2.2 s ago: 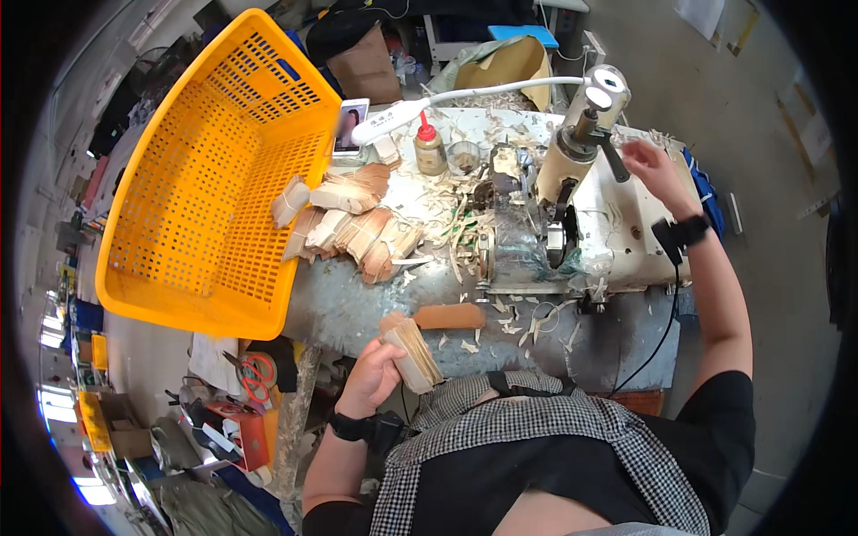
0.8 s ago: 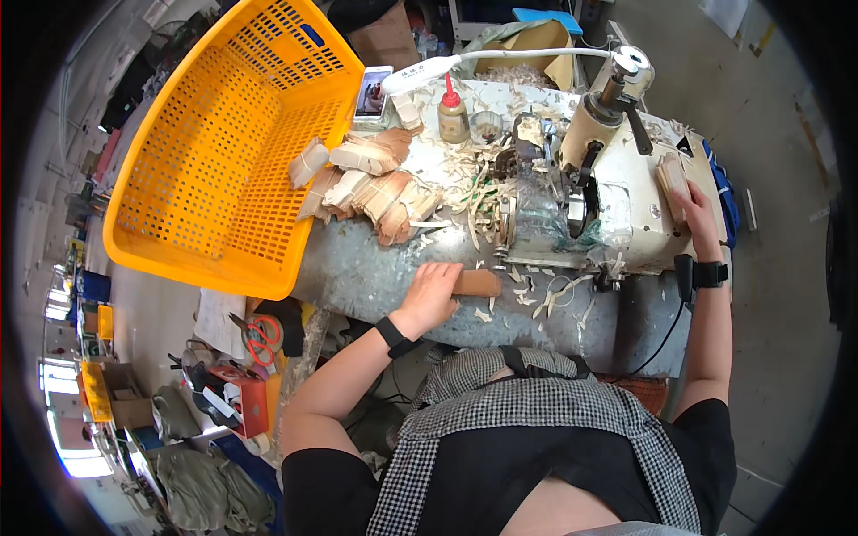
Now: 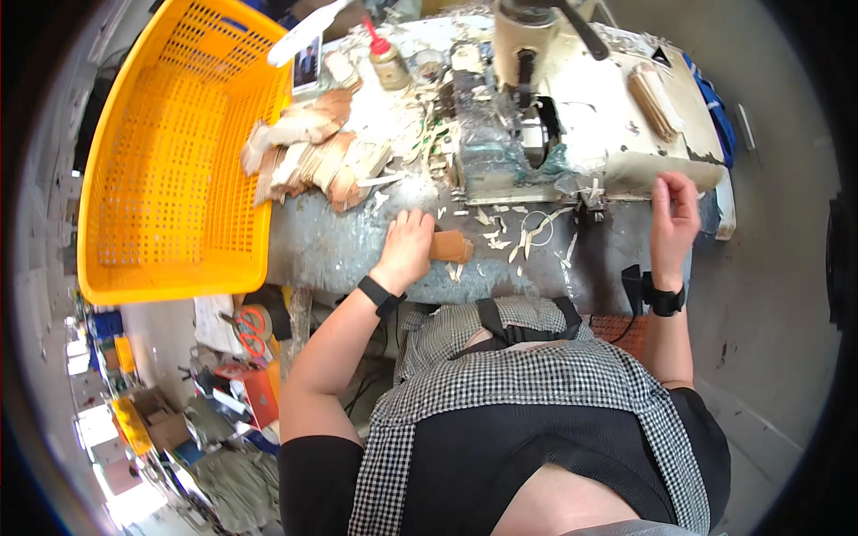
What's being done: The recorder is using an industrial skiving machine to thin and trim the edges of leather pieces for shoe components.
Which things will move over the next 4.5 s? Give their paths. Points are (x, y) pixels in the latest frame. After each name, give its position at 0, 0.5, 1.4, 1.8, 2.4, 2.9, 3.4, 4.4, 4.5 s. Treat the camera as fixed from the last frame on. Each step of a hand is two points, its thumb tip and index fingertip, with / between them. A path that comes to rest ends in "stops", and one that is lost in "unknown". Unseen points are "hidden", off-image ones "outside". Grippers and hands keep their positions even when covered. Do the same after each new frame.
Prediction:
stack of brown leather pieces: (441, 247) (443, 240) (443, 197) (457, 165) (461, 168) (462, 193) (467, 196) (513, 201) (514, 200)
left hand: (416, 252)/(426, 231) (426, 247)/(432, 226) (438, 227)/(452, 210) (468, 184)/(485, 185) (472, 152)/(453, 117) (469, 154)/(467, 126) (468, 151)/(480, 141) (423, 97)/(432, 83) (427, 88)/(432, 77)
right hand: (659, 183)/(660, 181) (541, 259)/(543, 252) (456, 256)/(470, 229) (435, 249)/(471, 204) (479, 222)/(493, 194) (468, 221)/(476, 175) (483, 229)/(489, 185) (527, 224)/(528, 209) (528, 221)/(528, 207)

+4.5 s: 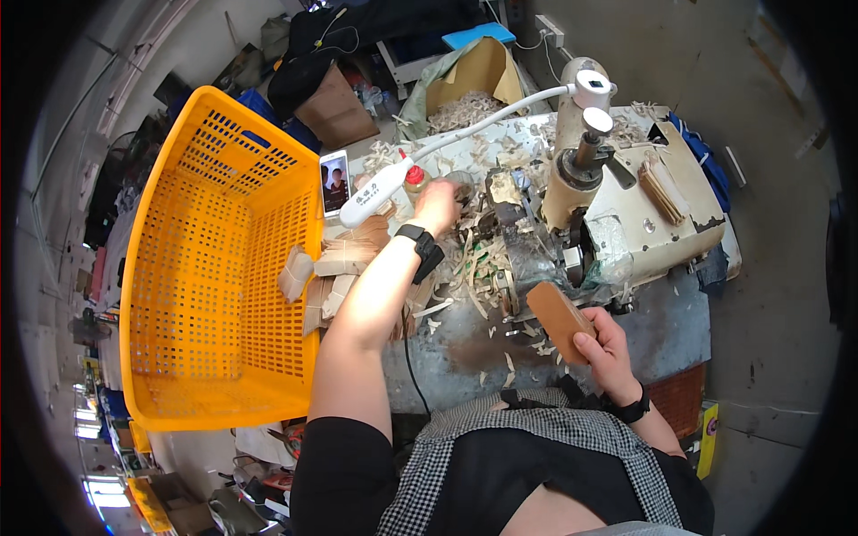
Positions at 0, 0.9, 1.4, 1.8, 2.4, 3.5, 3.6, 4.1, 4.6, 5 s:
stack of brown leather pieces: (562, 322) (571, 316) (559, 308) (563, 300) (566, 301) (569, 298) stops
left hand: (456, 209)/(458, 196) (558, 297)/(570, 289) (537, 300)/(556, 289) (534, 293)/(552, 280) (526, 300)/(556, 282) (526, 300)/(556, 282) (525, 296)/(557, 278) (522, 300)/(558, 280) (527, 296)/(558, 279) (528, 296)/(559, 280)
right hand: (575, 335)/(571, 321) (585, 312)/(573, 308) (567, 317)/(561, 312) stops

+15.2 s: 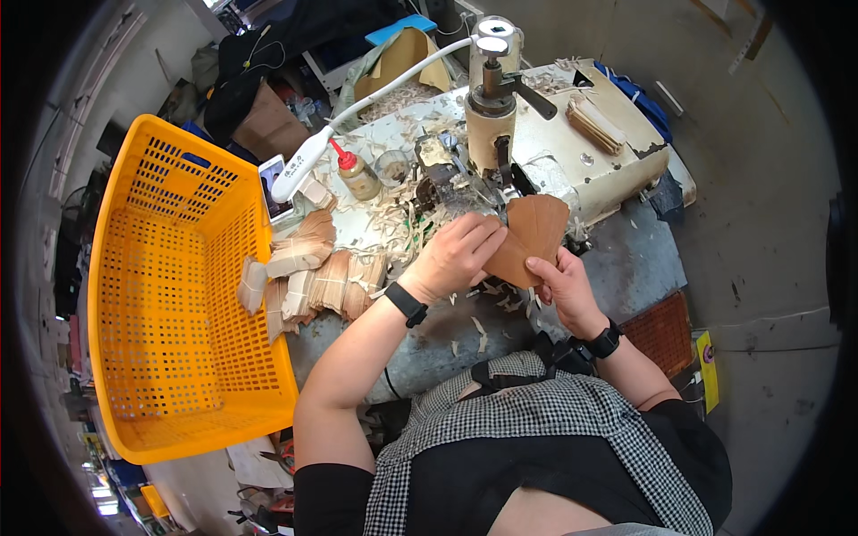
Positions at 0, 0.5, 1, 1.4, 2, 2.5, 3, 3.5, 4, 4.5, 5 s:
left hand: (478, 259)/(503, 230) (480, 258)/(505, 229) (478, 252)/(504, 226) (475, 256)/(501, 229) (481, 255)/(505, 227) (480, 253)/(502, 226) (481, 251)/(504, 226) (475, 260)/(498, 233) (482, 249)/(500, 227) (483, 247)/(504, 226) (491, 243)/(502, 230)

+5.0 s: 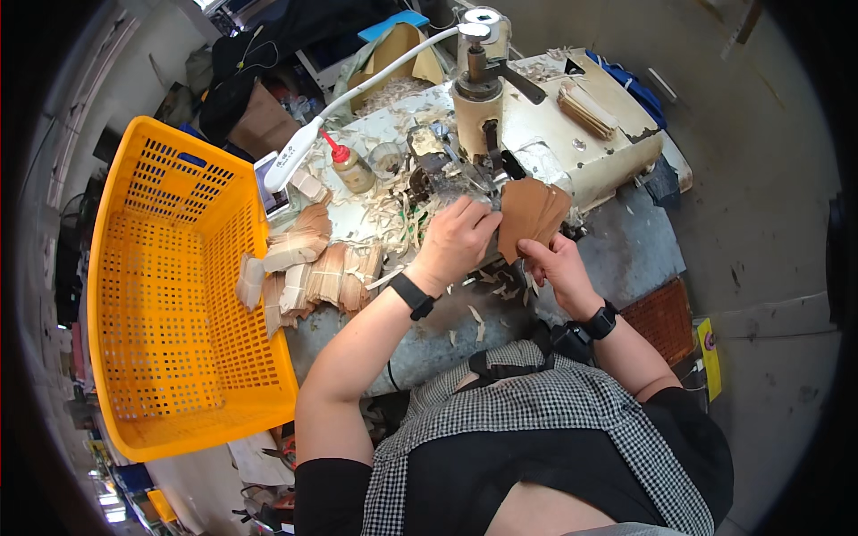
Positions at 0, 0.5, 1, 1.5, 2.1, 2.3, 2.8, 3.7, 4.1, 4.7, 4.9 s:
stack of brown leather pieces: (531, 218) (536, 233) (516, 270) (562, 276) (588, 291) (585, 294) (578, 272) (578, 277) (546, 271) (522, 267) (496, 250)
left hand: (485, 231)/(495, 217) (536, 261)/(529, 240) (533, 268)/(540, 243) (567, 278)/(595, 260) (561, 303)/(585, 278) (570, 297)/(588, 277) (566, 288)/(572, 258) (386, 186)/(393, 177) (488, 239)/(473, 224) (522, 268)/(520, 246) (481, 237)/(476, 247)
right hand: (524, 237)/(523, 241) (520, 266)/(525, 250) (520, 307)/(535, 279) (557, 312)/(586, 280) (592, 308)/(600, 282) (589, 311)/(593, 273) (585, 290)/(591, 266) (583, 298)/(591, 273) (557, 291)/(557, 267) (532, 235)/(526, 233) (544, 206)/(545, 199)

